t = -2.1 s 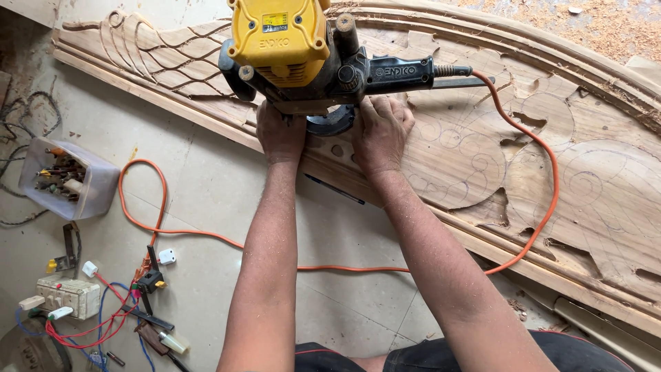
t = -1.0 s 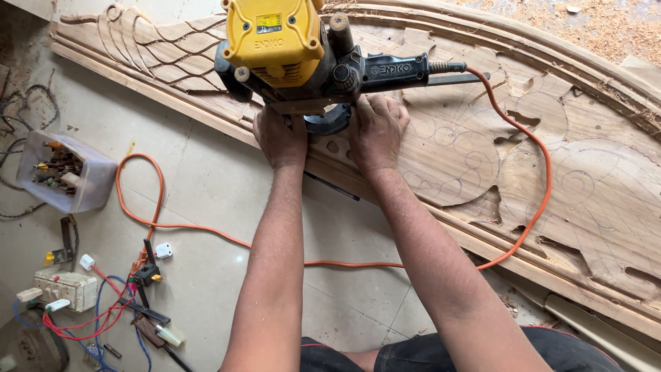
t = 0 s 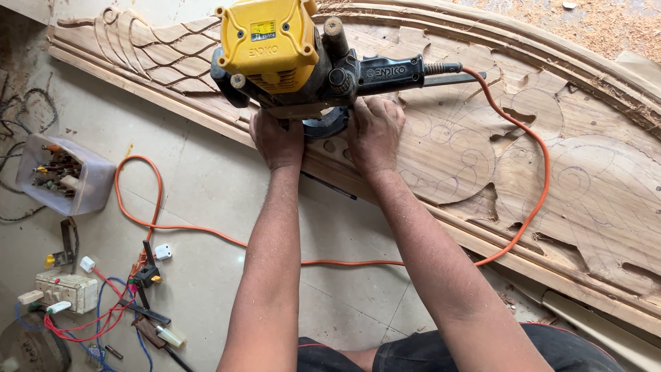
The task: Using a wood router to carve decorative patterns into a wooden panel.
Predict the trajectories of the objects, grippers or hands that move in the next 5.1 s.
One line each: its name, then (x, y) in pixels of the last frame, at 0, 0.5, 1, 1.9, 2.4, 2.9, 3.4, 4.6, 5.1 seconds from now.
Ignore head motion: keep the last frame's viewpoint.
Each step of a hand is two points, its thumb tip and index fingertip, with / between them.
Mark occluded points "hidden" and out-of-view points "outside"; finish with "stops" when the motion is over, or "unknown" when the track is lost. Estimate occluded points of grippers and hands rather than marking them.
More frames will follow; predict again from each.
left hand: (297, 108)/(284, 110) (297, 110)/(284, 115) (300, 109)/(282, 109) (304, 109)/(285, 108) (306, 108)/(285, 106) (309, 108)/(287, 101) (310, 108)/(287, 102) (318, 111)/(298, 108) (313, 111)/(295, 109)
right hand: (349, 110)/(351, 96) (349, 114)/(351, 100) (350, 116)/(353, 103) (355, 117)/(357, 104) (359, 116)/(360, 105) (360, 115)/(362, 105) (362, 116)/(363, 106) (358, 114)/(366, 108) (363, 109)/(368, 99)

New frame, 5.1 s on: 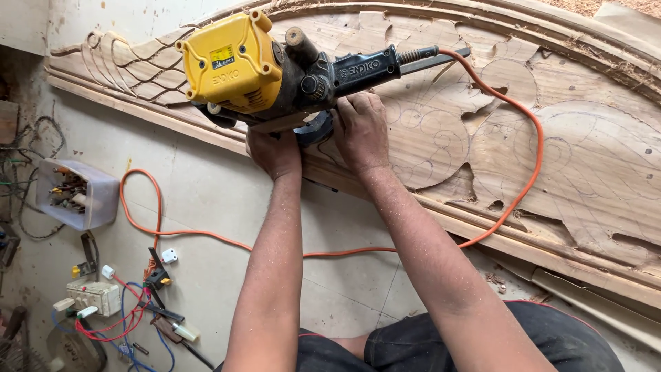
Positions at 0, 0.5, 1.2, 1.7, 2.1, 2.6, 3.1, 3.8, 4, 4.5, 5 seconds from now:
yellow and black wood router: (270, 82) (272, 82) (273, 80) (275, 79) (279, 78) (284, 76) (293, 69) (278, 80) (278, 80) (295, 74) (331, 78)
left hand: (287, 118)/(269, 119) (289, 118)/(270, 119) (290, 117)/(273, 123) (292, 117)/(272, 120) (295, 118)/(279, 123) (297, 118)/(285, 124) (304, 116)/(293, 123) (297, 118)/(278, 119) (295, 119)/(274, 119) (302, 114)/(283, 119) (286, 127)/(273, 113)
right hand: (333, 111)/(336, 101) (335, 109)/(338, 102) (338, 110)/(339, 100) (341, 109)/(342, 97) (349, 112)/(345, 94) (354, 108)/(350, 88) (363, 101)/(359, 82) (347, 108)/(346, 93) (344, 107)/(343, 95) (355, 108)/(351, 92) (349, 132)/(354, 130)

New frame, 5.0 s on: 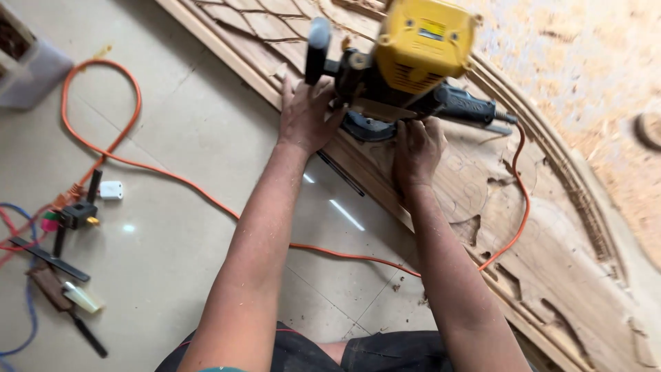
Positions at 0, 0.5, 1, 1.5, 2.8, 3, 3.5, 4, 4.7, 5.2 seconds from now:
yellow and black wood router: (405, 74) (417, 68) (414, 54) (410, 39) (401, 29) (400, 28) (397, 25) (391, 27) (389, 26) (385, 26)
left hand: (342, 105)/(335, 87) (348, 103)/(342, 84) (345, 100)/(339, 82) (349, 95)/(344, 79) (343, 87)/(338, 76) (342, 85)/(337, 75) (337, 82)/(331, 71) stops
right hand: (399, 126)/(404, 125) (400, 126)/(406, 126) (410, 121)/(419, 111) (417, 112)/(427, 101) (416, 102)/(428, 87) (415, 102)/(427, 87) (414, 100)/(424, 90) (411, 99)/(422, 92) (409, 100)/(416, 93) (407, 99)/(415, 94)

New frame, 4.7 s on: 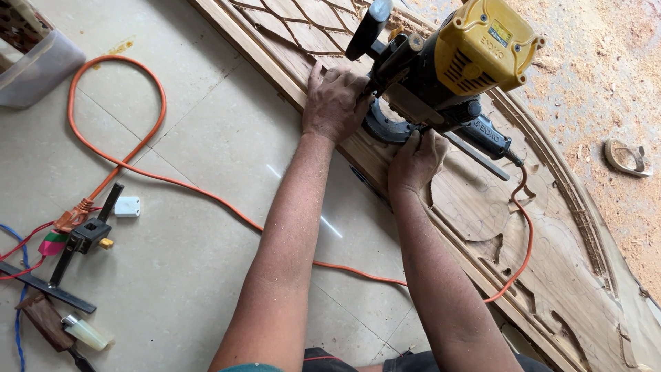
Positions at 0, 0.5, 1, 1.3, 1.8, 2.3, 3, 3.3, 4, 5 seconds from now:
yellow and black wood router: (433, 73) (432, 72) (432, 71) (432, 70) (430, 68) (429, 66) (422, 62) (419, 61) (414, 58) (413, 58)
left hand: (373, 90)/(368, 79) (372, 89)/(368, 80) (371, 88)/(367, 80) (370, 87)/(366, 77) (367, 85)/(364, 78) (362, 85)/(362, 78) (354, 83)/(354, 82) (352, 83)/(352, 78) (350, 83)/(346, 72) (352, 85)/(347, 71)
right hand: (416, 132)/(420, 130) (417, 131)/(420, 130) (418, 129)/(420, 128) (418, 128)/(419, 127) (417, 127)/(417, 129) (416, 126)/(416, 129) (409, 124)/(411, 127) (408, 122)/(408, 124) (404, 120)/(406, 116) (402, 118)/(405, 123)

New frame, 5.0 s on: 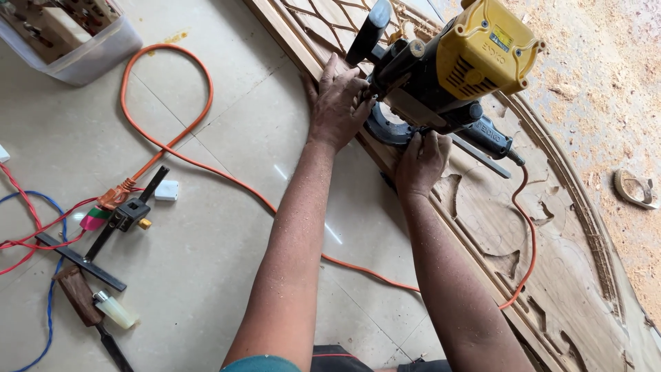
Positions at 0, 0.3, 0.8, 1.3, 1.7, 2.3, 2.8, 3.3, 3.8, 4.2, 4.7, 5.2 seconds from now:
yellow and black wood router: (435, 77) (432, 77) (427, 74) (421, 71) (416, 67) (416, 68) (427, 72) (447, 83) (454, 94) (455, 98) stops
left hand: (373, 98)/(370, 85) (369, 98)/(366, 87) (365, 95)/(361, 83) (359, 93)/(355, 82) (355, 91)/(351, 79) (354, 90)/(349, 77) (363, 92)/(361, 81) (385, 95)/(382, 82) (394, 103)/(389, 89) stops
right hand: (419, 134)/(421, 138) (416, 134)/(419, 139) (413, 132)/(415, 137) (408, 130)/(411, 130) (404, 127)/(407, 128) (403, 127)/(407, 126) (412, 130)/(414, 130) (426, 138)/(430, 136) (432, 145)/(435, 142) stops

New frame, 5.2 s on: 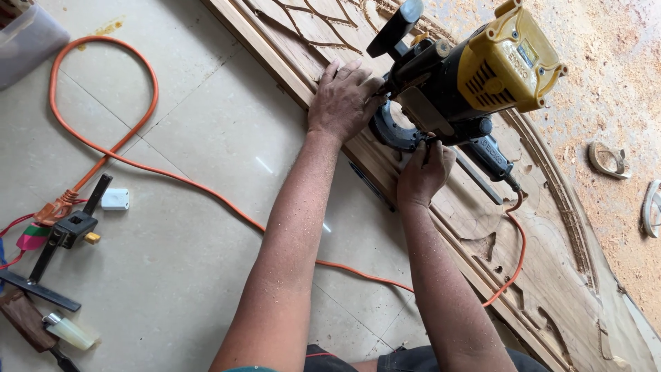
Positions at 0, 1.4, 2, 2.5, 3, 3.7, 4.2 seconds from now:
yellow and black wood router: (452, 90) (452, 87) (450, 85) (448, 84) (446, 81) stops
left hand: (387, 97)/(379, 81) (387, 94)/(378, 81) (385, 91)/(376, 80) (383, 91)/(376, 81) (378, 90)/(371, 78) stops

